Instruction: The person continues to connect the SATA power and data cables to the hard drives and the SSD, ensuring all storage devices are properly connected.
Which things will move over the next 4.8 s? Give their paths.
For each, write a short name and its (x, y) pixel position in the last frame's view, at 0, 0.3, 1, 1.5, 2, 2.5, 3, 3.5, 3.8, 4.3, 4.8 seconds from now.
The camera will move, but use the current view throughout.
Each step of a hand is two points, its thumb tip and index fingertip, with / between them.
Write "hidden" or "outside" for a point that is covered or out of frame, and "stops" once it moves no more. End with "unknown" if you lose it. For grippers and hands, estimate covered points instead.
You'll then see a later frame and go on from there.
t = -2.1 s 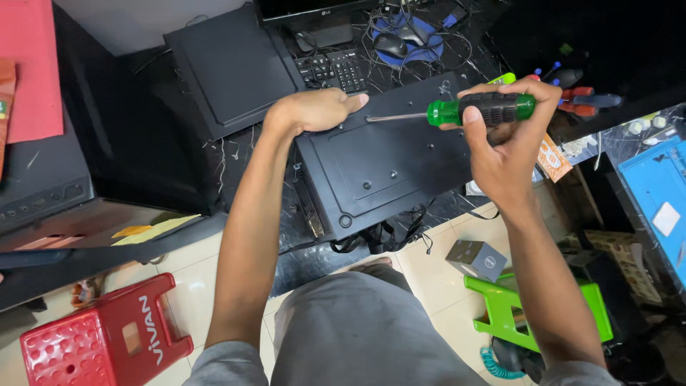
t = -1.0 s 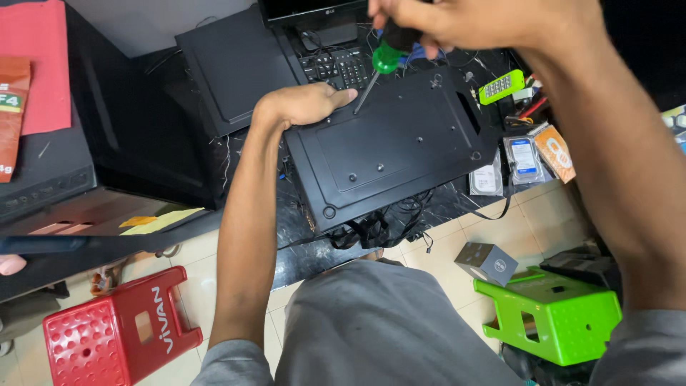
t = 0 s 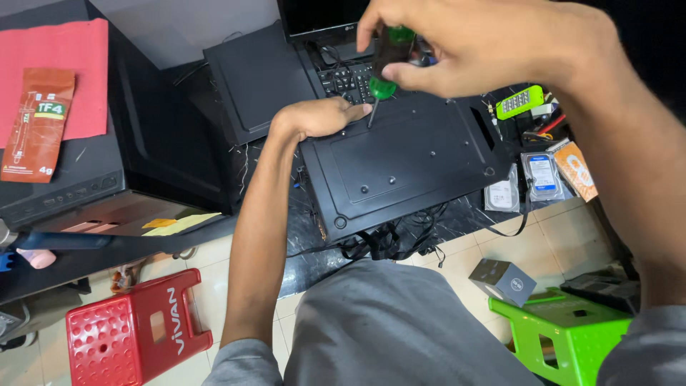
green and black screwdriver: (386, 75) (395, 69) (408, 71) (405, 75) (398, 75) (402, 69) (406, 67) (403, 74) (399, 67) (398, 69) (400, 78)
left hand: (373, 110)/(344, 136) (373, 108)/(350, 142) (363, 133)/(381, 129) (365, 133)/(380, 131) (368, 133)/(380, 131) (363, 131)/(381, 114) (363, 128)/(378, 113) (365, 129)/(387, 105) stops
right hand: (398, 84)/(371, 57) (406, 75)/(389, 52) (386, 57)/(404, 42) (422, 79)/(401, 35) (395, 54)/(379, 48) (375, 94)/(416, 37) (380, 72)/(408, 32) (409, 93)/(396, 49) (400, 80)/(390, 30) (383, 84)/(385, 58) (362, 64)/(420, 41)

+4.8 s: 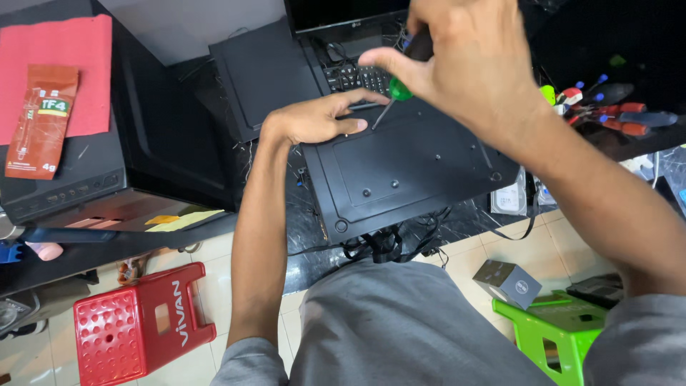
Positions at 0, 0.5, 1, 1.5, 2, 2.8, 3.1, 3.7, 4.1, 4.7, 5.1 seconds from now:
green and black screwdriver: (405, 79) (386, 66) (388, 68) (381, 56) outside outside (505, 1) (647, 58) (558, 125) (563, 122) (584, 126)
black computer case: (407, 164) (408, 164) (407, 164) (406, 162) (408, 161) (411, 148) (412, 149) (413, 156) (409, 161) (408, 162) (402, 163)
left hand: (367, 131)/(392, 108) (367, 132)/(386, 105) (367, 131)/(388, 108) (366, 129)/(384, 103) (367, 128)/(380, 112) (388, 119)/(393, 126) (387, 120)/(392, 123) (375, 122)/(375, 102) (344, 117)/(333, 144) (415, 104)/(375, 130) (460, 92)/(419, 117)
right hand: (366, 65)/(426, 42) (397, 89)/(387, 42) (366, 81)/(395, 51) (381, 83)/(385, 51) outside (478, 49)/(501, 40) (483, 48)/(506, 39) (677, 17)/(633, 31) (496, 132)/(499, 124) (488, 122)/(485, 102) (506, 116)/(508, 98)

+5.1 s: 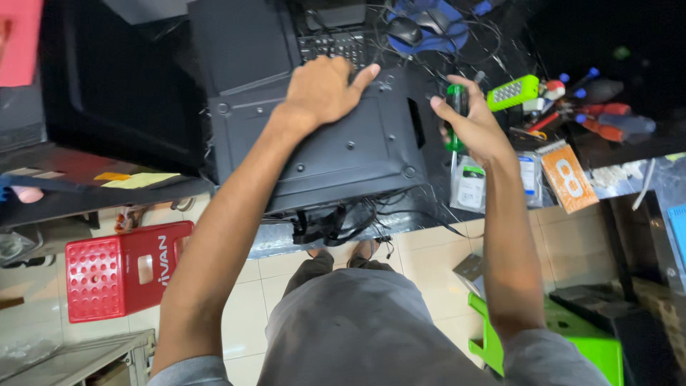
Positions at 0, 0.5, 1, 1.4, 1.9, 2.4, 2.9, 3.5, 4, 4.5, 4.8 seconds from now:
green and black screwdriver: (457, 123) (442, 158) (414, 185) stops
black computer case: (319, 145) (305, 141) (326, 136) (347, 130) (340, 142) (348, 182) (342, 196) (285, 156) (315, 125) (326, 143) (314, 145)
left hand: (378, 73)/(345, 97) (389, 65)/(350, 91) (283, 85)/(258, 99) (291, 72)/(269, 98) (283, 106)/(270, 127) (281, 171)/(270, 193) (252, 254)/(250, 271) (222, 365)/(176, 353) (223, 258)/(225, 257) (255, 228)/(258, 232) (267, 222)/(269, 221)
right hand: (435, 104)/(448, 84) (427, 153)/(453, 132) (437, 171)/(448, 139) (411, 170)/(398, 168) (415, 188)/(385, 202) (423, 214)/(391, 214) (421, 195)/(389, 191) (393, 168)/(361, 162) (326, 190)/(345, 151) (305, 204)/(322, 166) (295, 209)/(312, 171)

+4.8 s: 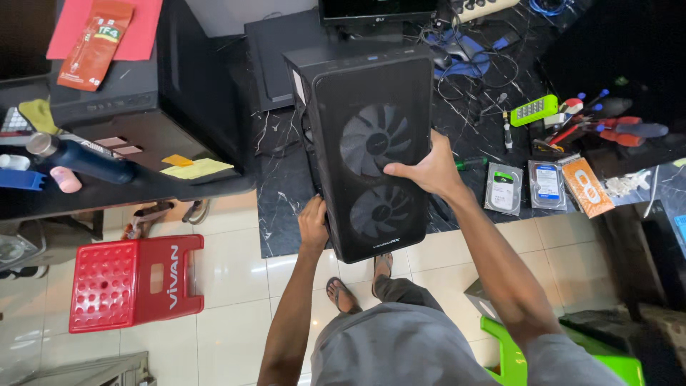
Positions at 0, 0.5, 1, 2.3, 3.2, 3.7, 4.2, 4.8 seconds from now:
green and black screwdriver: (465, 164) hidden hidden (471, 166) (448, 139) (467, 134) (452, 186) (427, 203)
black computer case: (364, 145) (388, 140) (383, 142) (299, 167) (299, 167) (299, 167) (299, 167) (338, 172)
black cable bundle: (383, 223) (383, 223) (383, 223) (383, 223) (382, 153) (407, 146) (414, 156) hidden
left hand: (332, 204)/(332, 205) (333, 215)/(333, 207) (339, 234)/(333, 208) (481, 204)/(414, 212) (425, 124)/(413, 156) (452, 119)/(421, 133) (389, 248)/(386, 236) (298, 240)/(295, 219)
right hand: (388, 174)/(402, 142) (407, 174)/(415, 154) (428, 198)/(444, 185) (465, 175)/(465, 163) (437, 149)/(444, 141) (456, 134)/(464, 135) (444, 202)/(459, 189) (392, 243)/(425, 217)

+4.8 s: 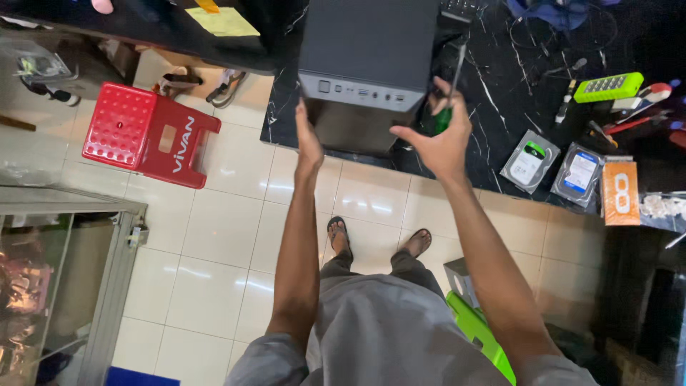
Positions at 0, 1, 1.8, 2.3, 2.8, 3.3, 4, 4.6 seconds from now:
green and black screwdriver: (444, 110) (512, 107) (462, 143) (470, 144) stops
black computer case: (367, 70) (410, 49) (432, 19) stops
green-label hard drive: (530, 161) (530, 161) (530, 161) (530, 161) (546, 155) (587, 157) (586, 156) (640, 187)
left hand: (297, 105)/(303, 90) (501, 115)/(451, 92) (477, 166)/(467, 161) (485, 178)/(472, 164) (563, 175)/(550, 139) (627, 184)/(629, 152) (577, 180)/(562, 135) (643, 179)/(618, 184)
right hand: (390, 134)/(435, 118) (507, 93)/(512, 99) (465, 140)/(484, 129) (486, 136)/(508, 129) (558, 183)/(574, 171) (606, 203)/(617, 198) (598, 191)/(620, 185) (657, 202)/outside

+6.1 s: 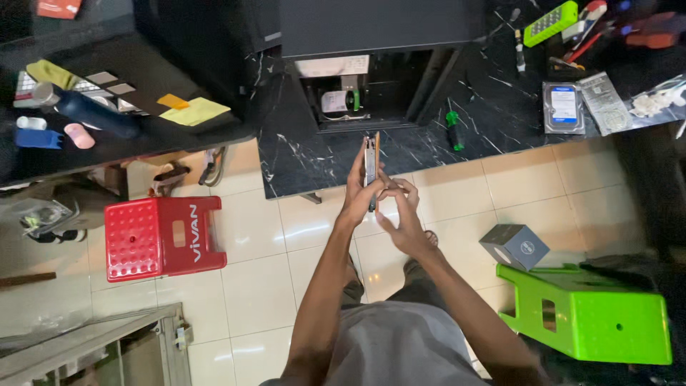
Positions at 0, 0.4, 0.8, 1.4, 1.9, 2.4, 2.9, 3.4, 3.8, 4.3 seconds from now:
green-label hard drive: (370, 172) (358, 149) (367, 149) (365, 146) (356, 131) (346, 120) (348, 120) stops
orange package marked 8: (378, 166) (347, 151) (323, 139) (334, 124) (328, 97) (319, 90) (312, 95) stops
left hand: (386, 191)/(369, 148) (366, 182)/(355, 133) (359, 168)/(373, 136) (344, 159)/(350, 134) (331, 151)/(333, 131) (326, 137)/(338, 112) (330, 130)/(336, 116) (360, 133)/(358, 105) (359, 133)/(357, 102) (364, 137)/(357, 98)
right hand: (373, 220)/(381, 207) (369, 163)/(378, 141) (372, 142)/(372, 126) (379, 127)/(374, 129) (368, 109)/(369, 111) (358, 111)/(361, 116) (365, 109)/(370, 120) (374, 111)/(370, 103) (377, 120)/(370, 101) (375, 116)/(382, 97)

